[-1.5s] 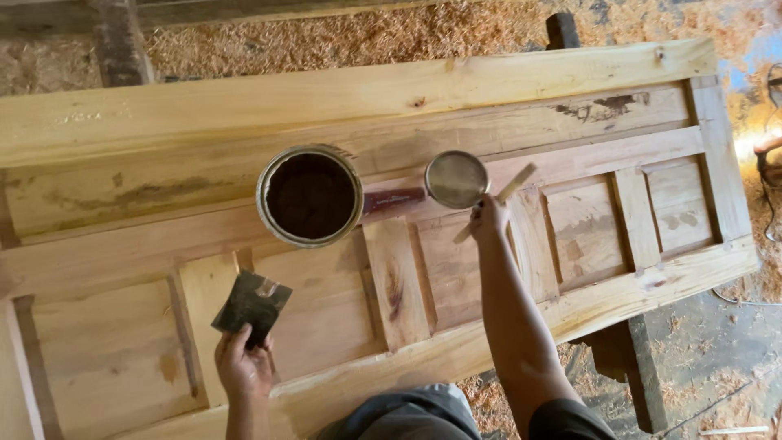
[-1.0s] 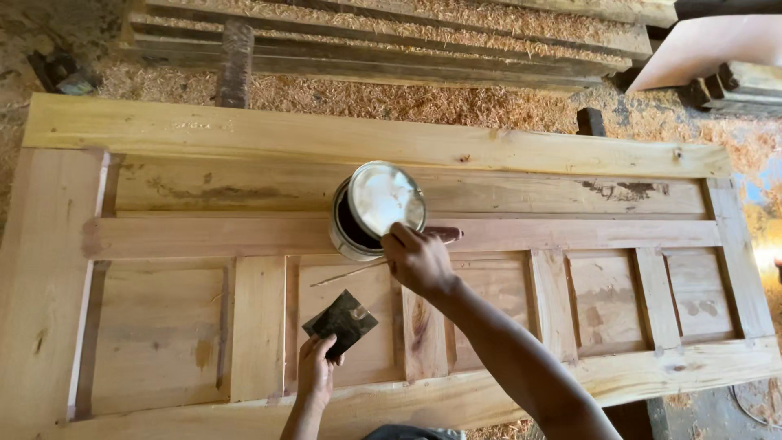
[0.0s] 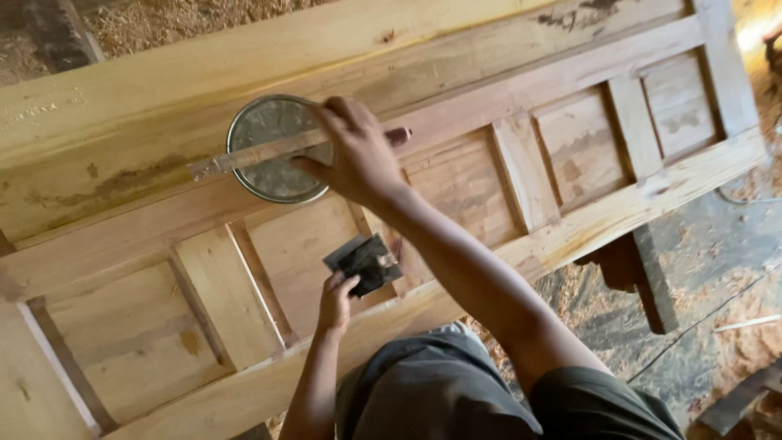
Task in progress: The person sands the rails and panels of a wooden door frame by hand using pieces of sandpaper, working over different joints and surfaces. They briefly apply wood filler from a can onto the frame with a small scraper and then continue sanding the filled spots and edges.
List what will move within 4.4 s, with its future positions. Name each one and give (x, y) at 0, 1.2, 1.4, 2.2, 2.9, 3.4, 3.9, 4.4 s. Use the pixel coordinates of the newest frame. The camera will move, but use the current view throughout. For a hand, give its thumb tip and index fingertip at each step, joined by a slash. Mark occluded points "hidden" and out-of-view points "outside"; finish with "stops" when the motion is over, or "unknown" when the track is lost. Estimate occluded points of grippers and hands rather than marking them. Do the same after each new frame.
flat wooden stir stick: (263, 152) (397, 137) (397, 137) (397, 137) (397, 137) (397, 137) (397, 137) hidden
dark square scraper with filler blob: (369, 265) (416, 233) (416, 233) (416, 233) (416, 233) (416, 233) (417, 240) (498, 284)
plain dark metal scraper blade: (342, 254) (475, 227) (507, 222) (538, 237) (513, 263) (497, 287) (508, 338) (565, 386)
dark red hardener tube: (396, 137) (401, 141) (416, 153) (475, 232) (433, 183) (375, 161) stops
left hand: (359, 270)/(364, 269) (411, 146)/(407, 109) (436, 153)/(430, 135) (484, 240)/(493, 224) (454, 189)/(461, 158) (405, 207)/(408, 170) (403, 248)/(408, 210) (486, 265)/(491, 251)
right hand: (291, 160)/(304, 100) (477, 231)/(477, 218) (508, 217)/(509, 218) (539, 237)/(531, 230) (515, 255)/(507, 254) (499, 274)/(495, 271) (515, 323)/(511, 315) (579, 381)/(567, 364)

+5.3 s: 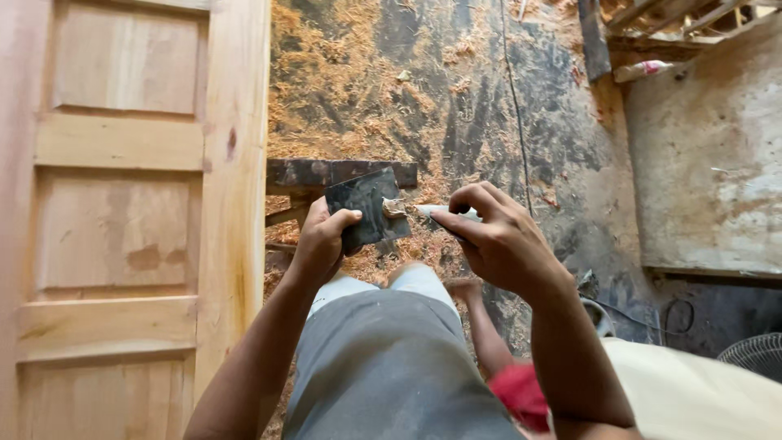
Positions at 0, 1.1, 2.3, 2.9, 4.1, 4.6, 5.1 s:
dark square scraper with filler blob: (367, 208) (438, 28) outside outside outside outside outside
plain dark metal scraper blade: (447, 213) (466, 17) outside outside outside (3, 21) outside
left hand: (357, 211)/(361, 210) (425, 37)/(433, 48) outside outside (68, 10)/(64, 20) (81, 18)/(71, 24) outside
right hand: (460, 231)/(433, 213) (483, 6)/(468, 14) outside outside outside outside/(16, 10) outside

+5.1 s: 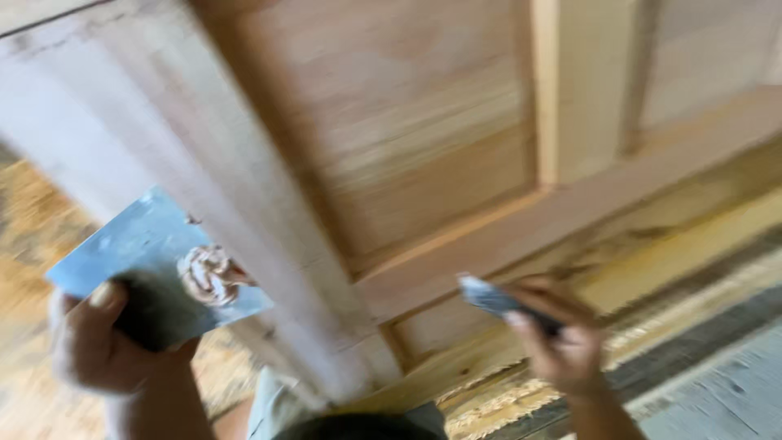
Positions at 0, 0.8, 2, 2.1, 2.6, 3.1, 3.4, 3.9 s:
dark square scraper with filler blob: (159, 269) (301, 287) (283, 274) (290, 280) (238, 263) (230, 292) (232, 298) (230, 302)
plain dark metal scraper blade: (507, 304) (441, 290) (435, 318) (419, 309) (400, 288) (381, 273) (384, 292) (399, 277)
left hand: (104, 306)/(132, 267) (280, 293)/(302, 277) (259, 278)/(278, 273) (267, 281)/(287, 281) (215, 277)/(233, 255) (201, 312)/(215, 296) (203, 324)/(214, 306) (199, 330)/(208, 307)
right hand: (509, 310)/(507, 292) (458, 292)/(443, 284) (451, 323)/(433, 319) (435, 321)/(417, 316) (413, 283)/(386, 292) (398, 265)/(380, 273) (393, 303)/(384, 296) (410, 277)/(401, 278)

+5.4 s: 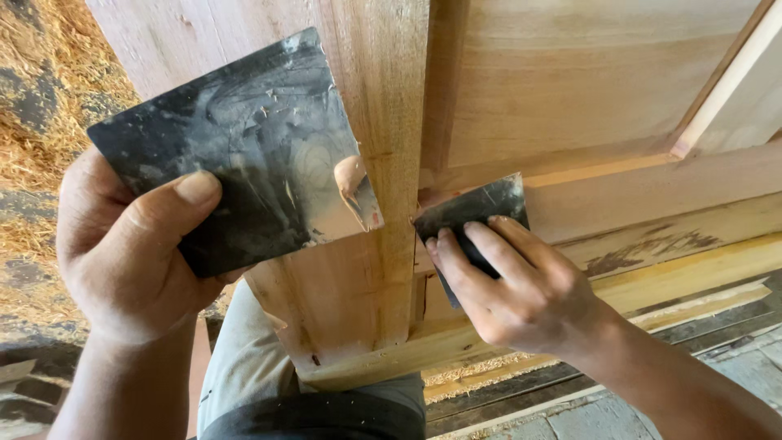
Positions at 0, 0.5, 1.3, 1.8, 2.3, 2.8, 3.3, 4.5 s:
dark square scraper with filler blob: (238, 153) (248, 151) (248, 162) (242, 175) (426, 146) (418, 204) (464, 280) (470, 301)
plain dark metal scraper blade: (474, 232) (459, 247) (469, 224) (493, 235) (611, 255) (515, 354) (390, 397) (457, 398)
left hand: (191, 189)/(210, 164) (192, 181)/(220, 157) (193, 187)/(217, 172) (193, 202)/(216, 181) (379, 193)/(401, 159) (381, 227)/(407, 207) (463, 274)/(464, 275) (481, 295)/(467, 295)
right hand: (441, 269)/(442, 251) (435, 272)/(430, 258) (455, 231)/(444, 223) (530, 229)/(497, 226) (594, 257)/(608, 244) (518, 357)/(526, 345) (385, 409)/(398, 382) outside/(456, 422)

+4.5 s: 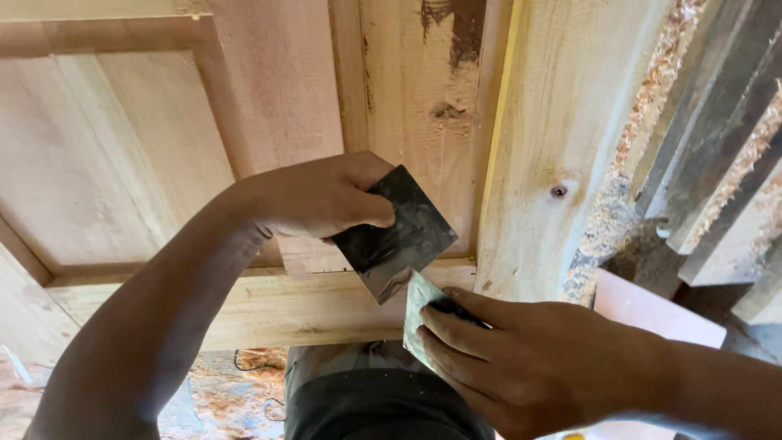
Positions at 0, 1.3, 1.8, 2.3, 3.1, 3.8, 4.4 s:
dark square scraper with filler blob: (393, 232) (267, 245) (250, 247) (249, 245) (246, 254) (338, 256) (267, 263)
plain dark metal scraper blade: (437, 318) (393, 281) (377, 266) (379, 291) (376, 267) (415, 339) (367, 358)
left hand: (391, 219)/(389, 231) (243, 247)/(266, 238) (223, 251)/(249, 241) (221, 248)/(254, 230) (216, 258)/(247, 239) (311, 256)/(320, 253) (246, 269)/(255, 251)
right hand: (474, 399)/(427, 346) (404, 289)/(402, 269) (383, 274)/(381, 253) (389, 297)/(385, 269) (386, 273)/(383, 256) (415, 351)/(429, 332) (379, 379)/(358, 352)

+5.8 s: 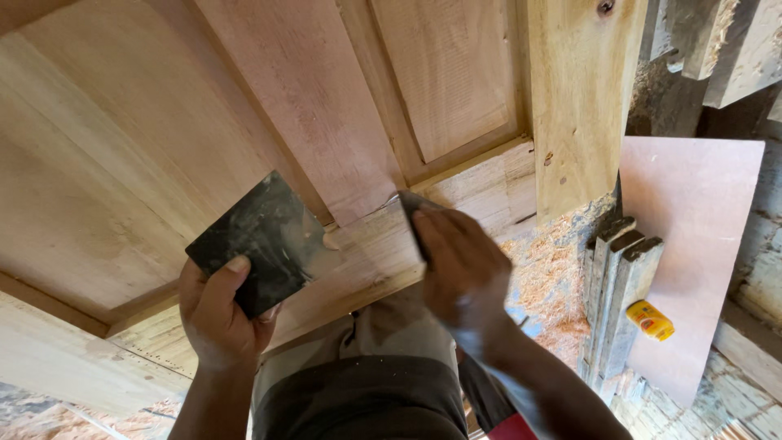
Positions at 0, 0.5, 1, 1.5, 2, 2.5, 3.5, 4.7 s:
dark square scraper with filler blob: (263, 244) (276, 241) (316, 246) (307, 250) (350, 217) (322, 197) (301, 217) (311, 218)
plain dark metal scraper blade: (419, 220) (419, 229) (404, 300) (436, 257) (443, 216) (438, 222) (450, 200) (470, 202)
left hand: (235, 261)/(245, 247) (253, 257)/(259, 242) (289, 259)/(299, 235) (288, 269)/(285, 242) (327, 217)/(341, 209) (294, 216)/(302, 205) (276, 236)/(285, 217) (287, 232)/(300, 220)
right hand: (431, 230)/(422, 212) (411, 262)/(403, 226) (409, 299)/(409, 273) (452, 285)/(447, 248) (463, 245)/(443, 214) (460, 237)/(438, 213) (466, 209)/(433, 188) (470, 221)/(451, 204)

